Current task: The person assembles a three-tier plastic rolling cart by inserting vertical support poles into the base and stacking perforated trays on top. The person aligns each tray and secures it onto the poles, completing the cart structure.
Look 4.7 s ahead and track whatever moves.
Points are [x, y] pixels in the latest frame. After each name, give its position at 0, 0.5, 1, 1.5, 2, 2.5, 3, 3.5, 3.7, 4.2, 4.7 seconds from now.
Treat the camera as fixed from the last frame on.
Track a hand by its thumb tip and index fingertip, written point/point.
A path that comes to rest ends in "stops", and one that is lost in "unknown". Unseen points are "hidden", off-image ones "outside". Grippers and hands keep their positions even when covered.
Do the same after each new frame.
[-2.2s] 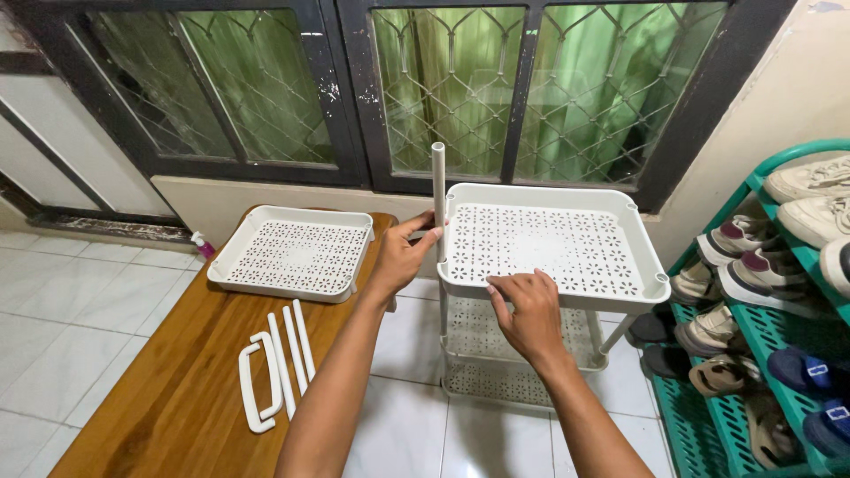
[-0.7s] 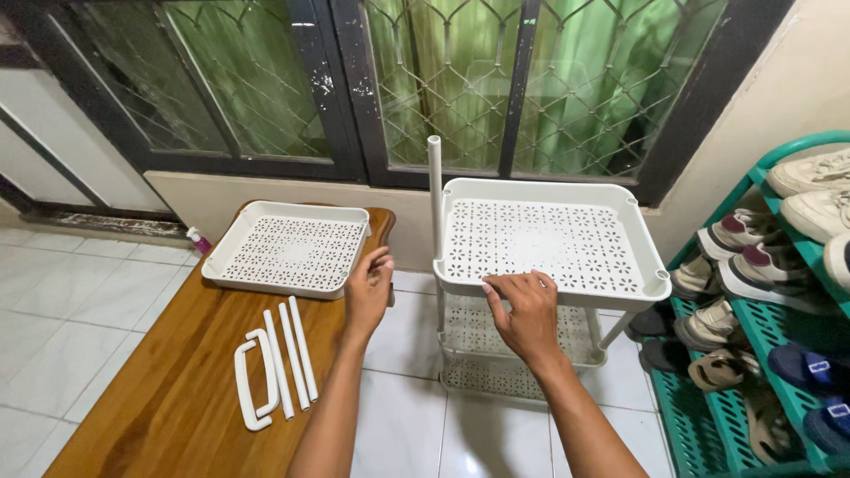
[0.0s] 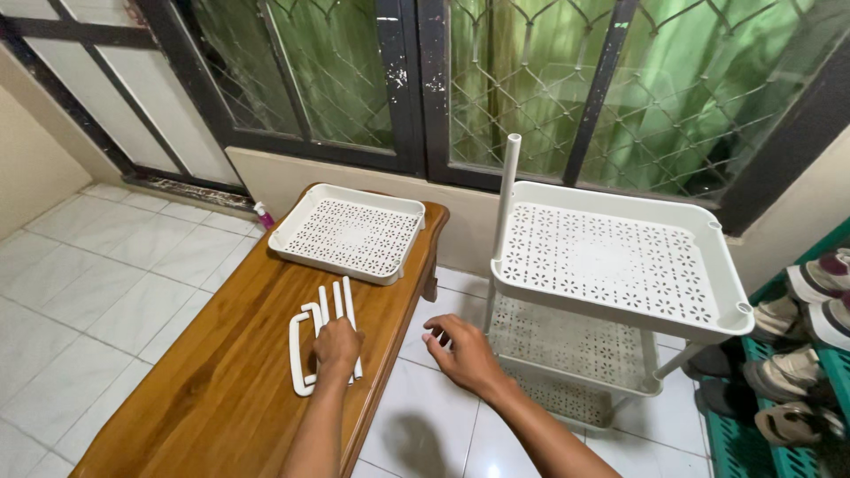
white support pole: [352, 325] [359, 319] [413, 255] [427, 230] [443, 230] [516, 276] [796, 216] [818, 234] [819, 242] [825, 246] [833, 243]
left hand: [359, 333]/[348, 335] [369, 326]/[359, 334] [415, 275]/[415, 277] [426, 249]/[427, 237] [440, 252]/[443, 240] [503, 305]/[506, 290] [733, 249]/[746, 235] [761, 262]/[778, 240] [761, 266]/[779, 243] [765, 269]/[781, 248] [769, 269]/[787, 245]
right hand: [428, 338]/[429, 327] [403, 354]/[407, 349] [429, 314]/[421, 303] [441, 292]/[431, 281] [452, 296]/[442, 284] [508, 343]/[497, 325] [711, 297]/[701, 281] [763, 305]/[762, 283] [739, 318]/[740, 298] [734, 316]/[735, 298] [733, 307]/[732, 292]

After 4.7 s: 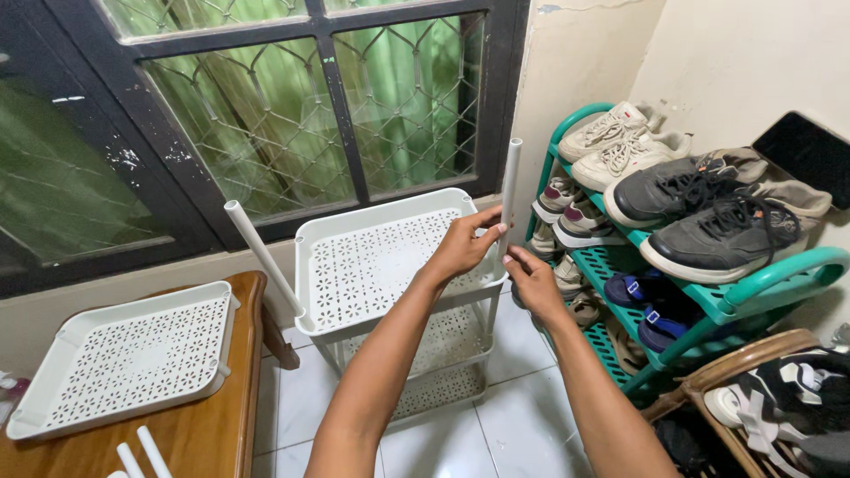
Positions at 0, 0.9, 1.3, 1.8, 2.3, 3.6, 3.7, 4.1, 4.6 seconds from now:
white support pole: [157, 457] [157, 457] [157, 457] [157, 457] [157, 457] [177, 473] [181, 469] [177, 443] [172, 474]
left hand: [503, 228]/[506, 205] [509, 231]/[506, 217] [508, 235]/[510, 224] [495, 244]/[495, 225] [415, 285]/[415, 267] outside outside [211, 446]/[202, 444] outside/[188, 470]
right hand: [505, 261]/[502, 249] [505, 265]/[499, 255] [503, 267]/[495, 258] [506, 263]/[509, 248] [416, 302]/[423, 285] outside outside [231, 466]/[233, 462] outside

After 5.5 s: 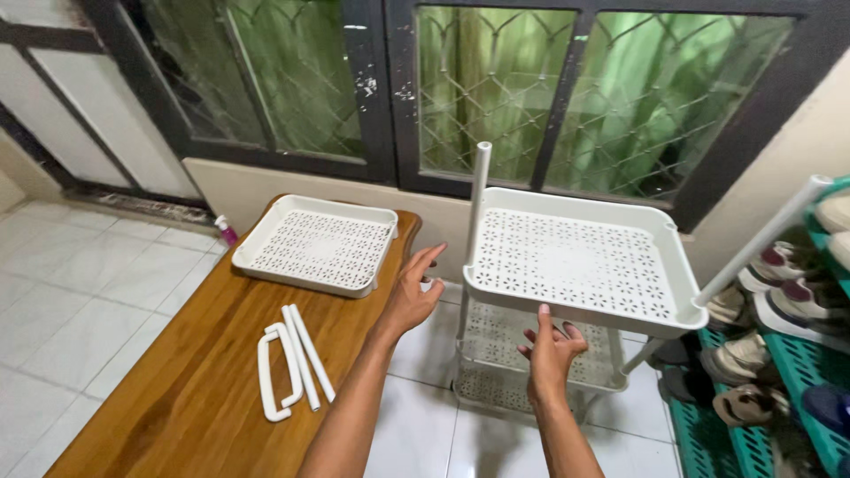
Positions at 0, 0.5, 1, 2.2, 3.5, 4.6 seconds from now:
white tiered rolling cart: [564, 292] [567, 285] [565, 283] [563, 291] [544, 295] [544, 299]
left hand: [439, 282]/[443, 248] [484, 291]/[474, 257] [487, 287]/[473, 257] [489, 299]/[475, 265] [474, 294]/[465, 269] [486, 309]/[469, 281]
right hand: [544, 310]/[565, 323] [576, 293]/[601, 310] [576, 290]/[611, 322] [578, 294]/[596, 310] [630, 312]/[631, 295] [638, 312]/[634, 296]

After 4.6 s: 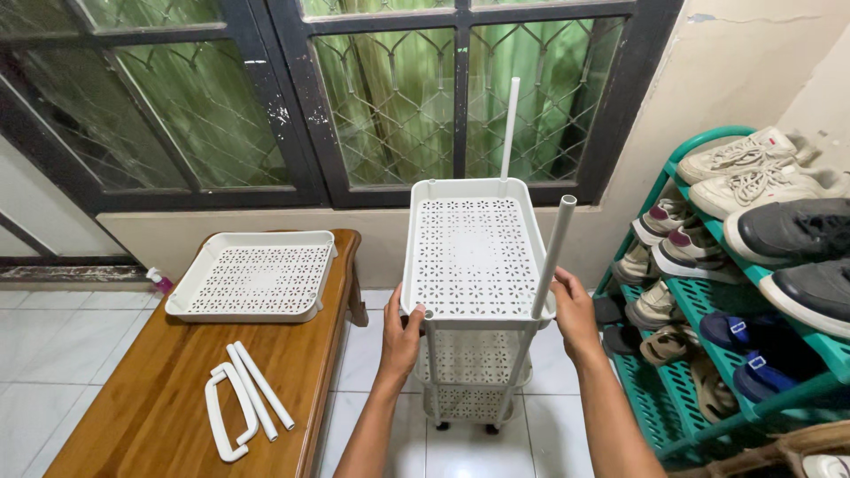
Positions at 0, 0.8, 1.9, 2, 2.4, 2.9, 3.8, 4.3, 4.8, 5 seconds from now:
white support pole: [264, 385] [264, 385] [259, 396] [260, 397] [267, 398] [265, 335] [428, 237] [435, 258] stops
left hand: [420, 305]/[403, 283] [423, 303]/[412, 282] [273, 392]/[258, 396] [271, 393]/[260, 396] [278, 391]/[276, 402] [282, 334]/[282, 334] [431, 264]/[434, 246] [437, 286]/[440, 266] stops
right hand: [553, 280]/[550, 266] [570, 295]/[580, 283] [394, 388]/[395, 386] [379, 392]/[382, 393] [292, 419]/[302, 408] [298, 369]/[285, 364] [436, 293]/[431, 268] [440, 306]/[433, 287] stops

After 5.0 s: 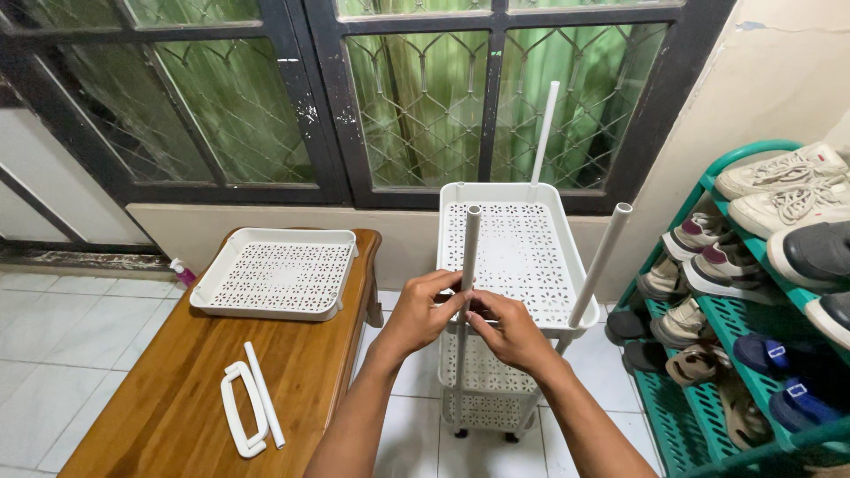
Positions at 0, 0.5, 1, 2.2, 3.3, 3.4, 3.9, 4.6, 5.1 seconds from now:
left hand: [467, 294]/[468, 274] [467, 292]/[470, 276] [387, 311]/[384, 307] [275, 416]/[266, 408] [433, 313]/[443, 294] [437, 317]/[446, 298] [506, 331]/[509, 320] [491, 288]/[480, 266] [412, 249]/[408, 227]
right hand: [469, 315]/[463, 294] [469, 314]/[464, 295] [449, 338]/[462, 331] [284, 431]/[293, 411] [528, 325]/[535, 324] [539, 322]/[543, 323] [590, 284]/[589, 286] [627, 296]/[633, 280] [576, 322]/[606, 298]

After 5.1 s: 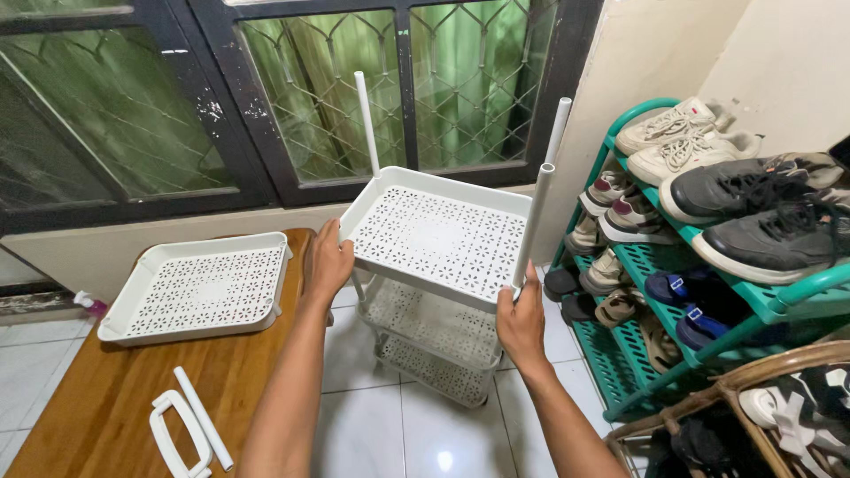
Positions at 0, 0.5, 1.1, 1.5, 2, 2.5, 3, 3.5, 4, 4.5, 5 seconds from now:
left hand: [343, 242]/[335, 221] [352, 268]/[333, 243] [343, 249]/[319, 233] [350, 254]/[347, 237] [391, 303]/[358, 291] [409, 301]/[365, 306] [351, 276]/[339, 266] [387, 304]/[376, 299] [395, 306]/[384, 303] [379, 311]/[363, 290] [241, 419]/[223, 419]
right hand: [505, 285]/[528, 258] [528, 260]/[532, 240] [514, 265]/[560, 264] [447, 268]/[508, 269] [488, 252]/[511, 229] [489, 235]/[510, 217] [458, 302]/[477, 271] [497, 266]/[492, 241] [501, 262]/[491, 236] [511, 272]/[528, 258] [294, 397]/[293, 383]

